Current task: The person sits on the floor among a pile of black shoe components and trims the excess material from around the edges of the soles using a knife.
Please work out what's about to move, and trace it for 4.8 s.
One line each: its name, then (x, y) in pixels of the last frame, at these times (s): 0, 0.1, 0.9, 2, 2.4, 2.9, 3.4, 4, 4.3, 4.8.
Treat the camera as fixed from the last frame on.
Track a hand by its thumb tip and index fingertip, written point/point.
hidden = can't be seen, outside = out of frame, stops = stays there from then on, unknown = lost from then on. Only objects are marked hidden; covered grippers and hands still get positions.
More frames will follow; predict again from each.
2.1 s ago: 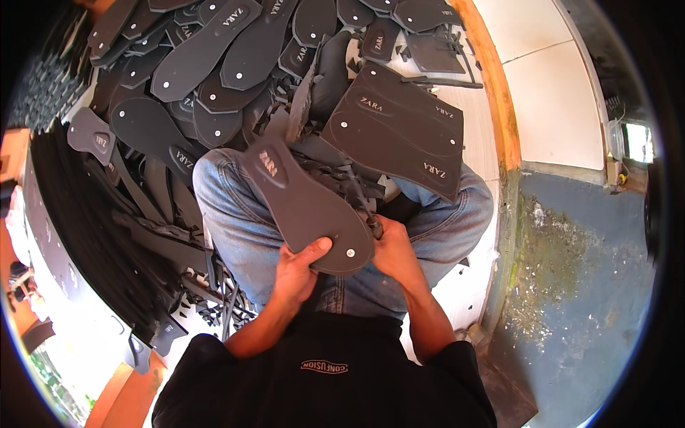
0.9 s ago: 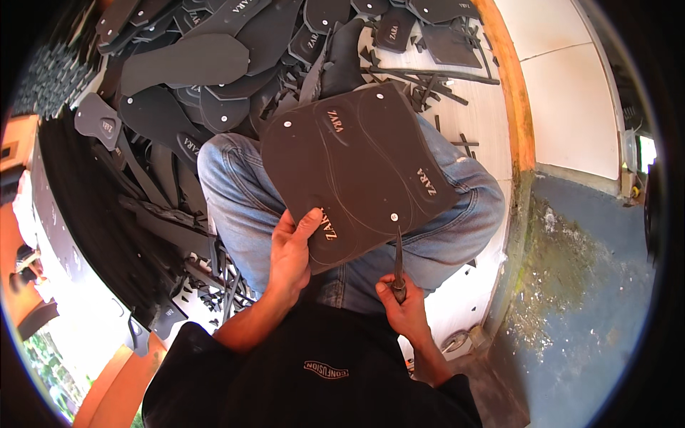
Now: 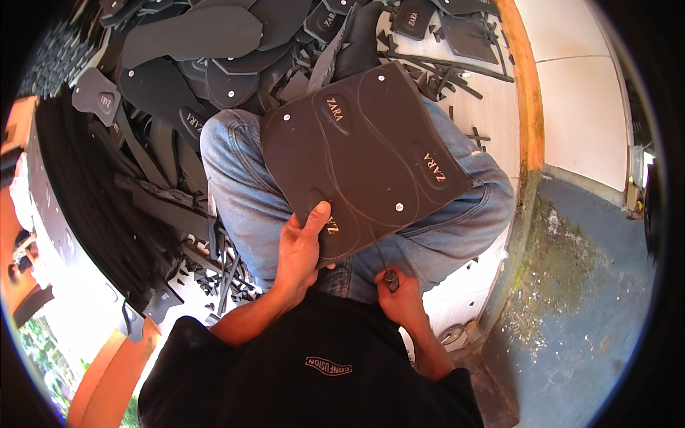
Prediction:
black ZARA sole: hidden hidden hidden hidden hidden (246, 204) (310, 253) (335, 262) (352, 234) (340, 156)
black rubber sheet with sole outlines: (362, 160) (356, 159) (343, 155) (337, 148) (325, 151) (357, 114) stops
trimming knife with worn blade: (384, 262) (385, 260) (374, 244) hidden hidden (308, 100) (390, 210) (376, 176) (450, 124) (447, 196)
left hand: (325, 200)/(330, 209) (325, 200)/(331, 211) (328, 203)/(332, 222) (342, 196)/(349, 215) (333, 198)/(342, 223) (268, 260)/(281, 266) (309, 177)/(316, 185) (352, 201)/(353, 200) (331, 167)/(346, 184) (384, 187)/(386, 201)
right hand: (382, 281)/(381, 278) (382, 276)/(381, 275) (365, 243)/(369, 236) (339, 187)/(345, 172) (336, 157)/(341, 150) (291, 116)/(291, 131) (358, 229)/(368, 241) (363, 178)/(375, 181) (408, 151)/(403, 173) (407, 217)/(407, 236)

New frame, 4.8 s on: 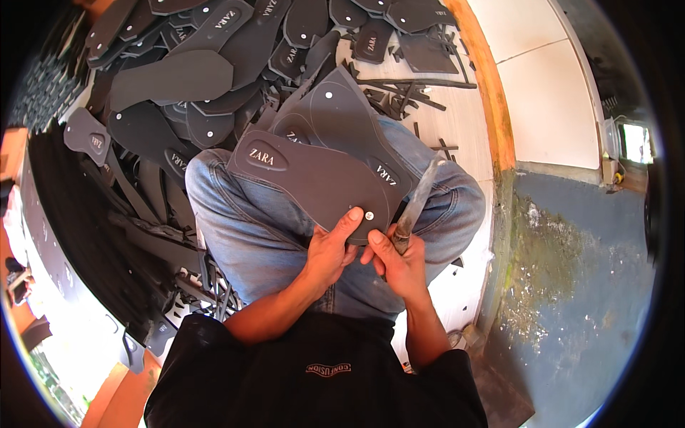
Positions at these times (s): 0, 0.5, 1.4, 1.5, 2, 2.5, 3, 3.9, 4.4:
black ZARA sole: (310, 184) (305, 196) (297, 262) (300, 274) (302, 279) (315, 282) (305, 159) (301, 171) (291, 196)
trimming knife with worn blade: (413, 209) (390, 250) (359, 241) (355, 245) (364, 245) (356, 212) (448, 171) (402, 228) (371, 223)
left hand: (353, 208)/(358, 221) (346, 220)/(347, 227) (271, 187)/(284, 187) (285, 199)/(298, 200) (297, 210)/(310, 214) (320, 219)/(328, 221) (347, 206)/(348, 213) (332, 177)/(341, 193) (322, 219)/(324, 227)
right hand: (377, 233)/(381, 251) (381, 258)/(389, 271) (342, 259)/(358, 269) (344, 252)/(361, 263) (350, 251)/(364, 262) (345, 215)/(359, 222) (395, 187)/(396, 204) (387, 234)/(399, 254) (373, 239)/(380, 246)

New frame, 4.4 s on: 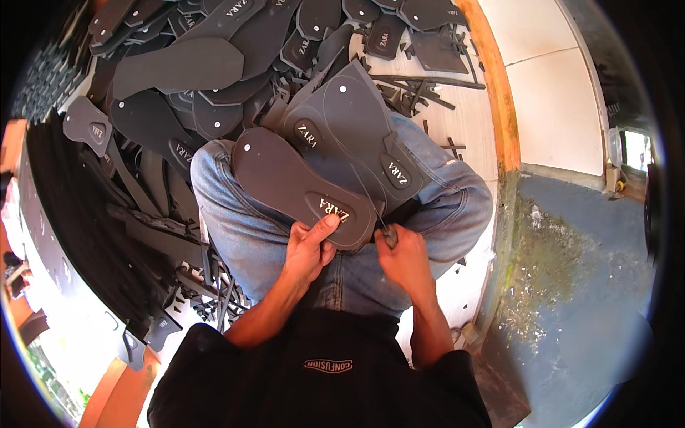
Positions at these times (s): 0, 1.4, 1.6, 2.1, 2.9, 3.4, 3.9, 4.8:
black ZARA sole: (303, 190) outside stops
black rubber sheet with sole outlines: (351, 137) (351, 137) (351, 137) (351, 137) (351, 137) (351, 137) (351, 137) (362, 150)
trimming knife with worn blade: (380, 219) (348, 203) (337, 211) (330, 186) (335, 188) (316, 193) (392, 173) (431, 201)
shiny knife with black handle: hidden (205, 237) (177, 225) (279, 171) (329, 180) (323, 175) (177, 207) (196, 226)
left hand: (333, 215)/(335, 223) (210, 256)/(202, 249) (186, 254)/(198, 258) (257, 215)/(260, 215) (284, 218)/(284, 215) (272, 215)/(277, 215) (179, 233)/(170, 234) (356, 193)/(353, 183)
right hand: (382, 236)/(388, 242) (351, 231)/(356, 225) (350, 237)/(346, 234) (351, 208)/(351, 214) (351, 209)/(351, 219) (342, 206)/(340, 211) (397, 198)/(388, 205) (410, 224)/(416, 220)

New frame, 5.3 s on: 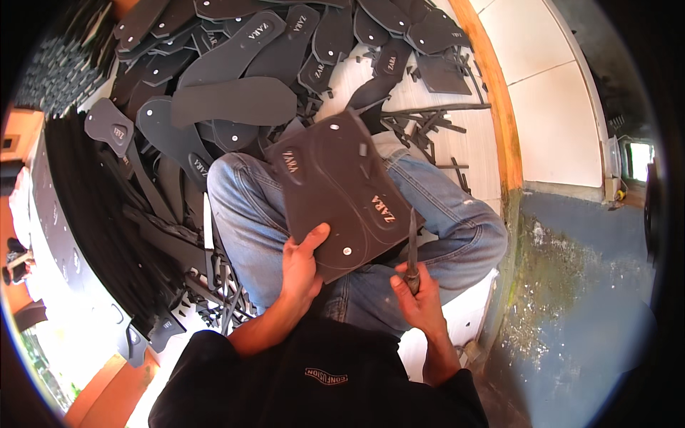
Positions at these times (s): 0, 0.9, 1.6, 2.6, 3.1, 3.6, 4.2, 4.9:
black rubber sheet with sole outlines: (340, 195) (328, 190) (324, 191) (320, 193) (320, 193) (323, 188) (328, 183) (339, 157)
trimming knife with worn blade: (412, 255) (383, 274) (375, 265) hidden hidden hidden hidden (352, 151)
left hand: (323, 226)/(325, 219) (315, 221)/(319, 215) (312, 227)/(318, 220) (309, 231)/(316, 224) (311, 229)/(317, 221) (318, 223)/(326, 217) (328, 218)/(336, 215) (249, 273)/(262, 266)
right hand: (395, 280)/(400, 273) (385, 291)/(384, 288) (372, 270)/(377, 272) (349, 248)/(350, 229) (337, 232)/(340, 209) (326, 221)/(331, 199) (315, 206)/(324, 186) (340, 199)/(333, 200)

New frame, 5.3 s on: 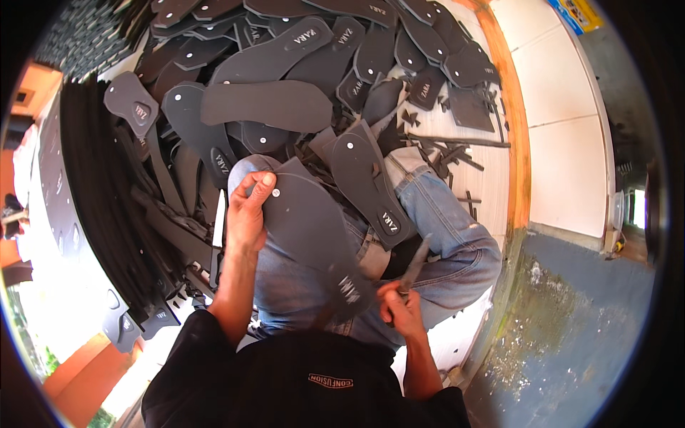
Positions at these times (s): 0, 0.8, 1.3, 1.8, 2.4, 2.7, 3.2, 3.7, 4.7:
black ZARA sole: (316, 238) (337, 292) (261, 129) (329, 191) (357, 219) (346, 220) (335, 227) (326, 285) (366, 206)
trimming knife with worn blade: (413, 270) (385, 259) (460, 221) (424, 255) (417, 276) (409, 279) (407, 253) (381, 278) (434, 272)
left hand: (269, 180)/(274, 178) (354, 242)/(354, 245) (252, 176)/(252, 167) (354, 228)/(356, 221) (383, 254)/(381, 245) (376, 257)/(376, 248) (335, 245)/(337, 239) (339, 216)/(338, 226) (377, 251)/(380, 235)
right hand: (385, 292)/(384, 299) (378, 262)/(385, 266) (425, 225)/(427, 241) (404, 264)/(409, 281) (412, 282)/(419, 298) (404, 287)/(411, 296) (377, 280)/(378, 288) (371, 279)/(383, 291) (417, 276)/(419, 295)

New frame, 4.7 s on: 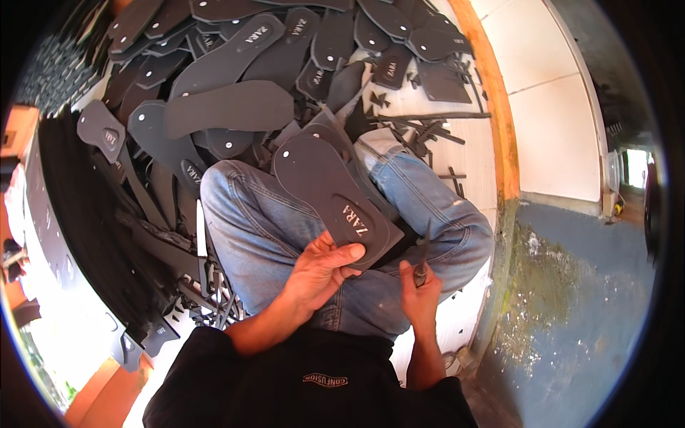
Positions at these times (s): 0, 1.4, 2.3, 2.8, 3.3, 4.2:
black ZARA sole: (333, 198) outside hidden hidden hidden hidden
black rubber sheet with sole outlines: (351, 166) (342, 170) (293, 182) (300, 219) (328, 211) (316, 195)
trimming knife with worn blade: (423, 257) (401, 242) (409, 230) (394, 304) (408, 243) (365, 221)
left hand: (353, 244)/(355, 226) (312, 128)/(297, 109) (323, 216)/(324, 205) (311, 235)/(319, 236) (346, 255)/(344, 250) (336, 243)/(327, 233)
right hand: (404, 264)/(410, 282) (389, 251)/(396, 267) (360, 246)/(358, 253) (380, 302)/(398, 315) (378, 269)/(380, 273) (363, 242)/(373, 246)

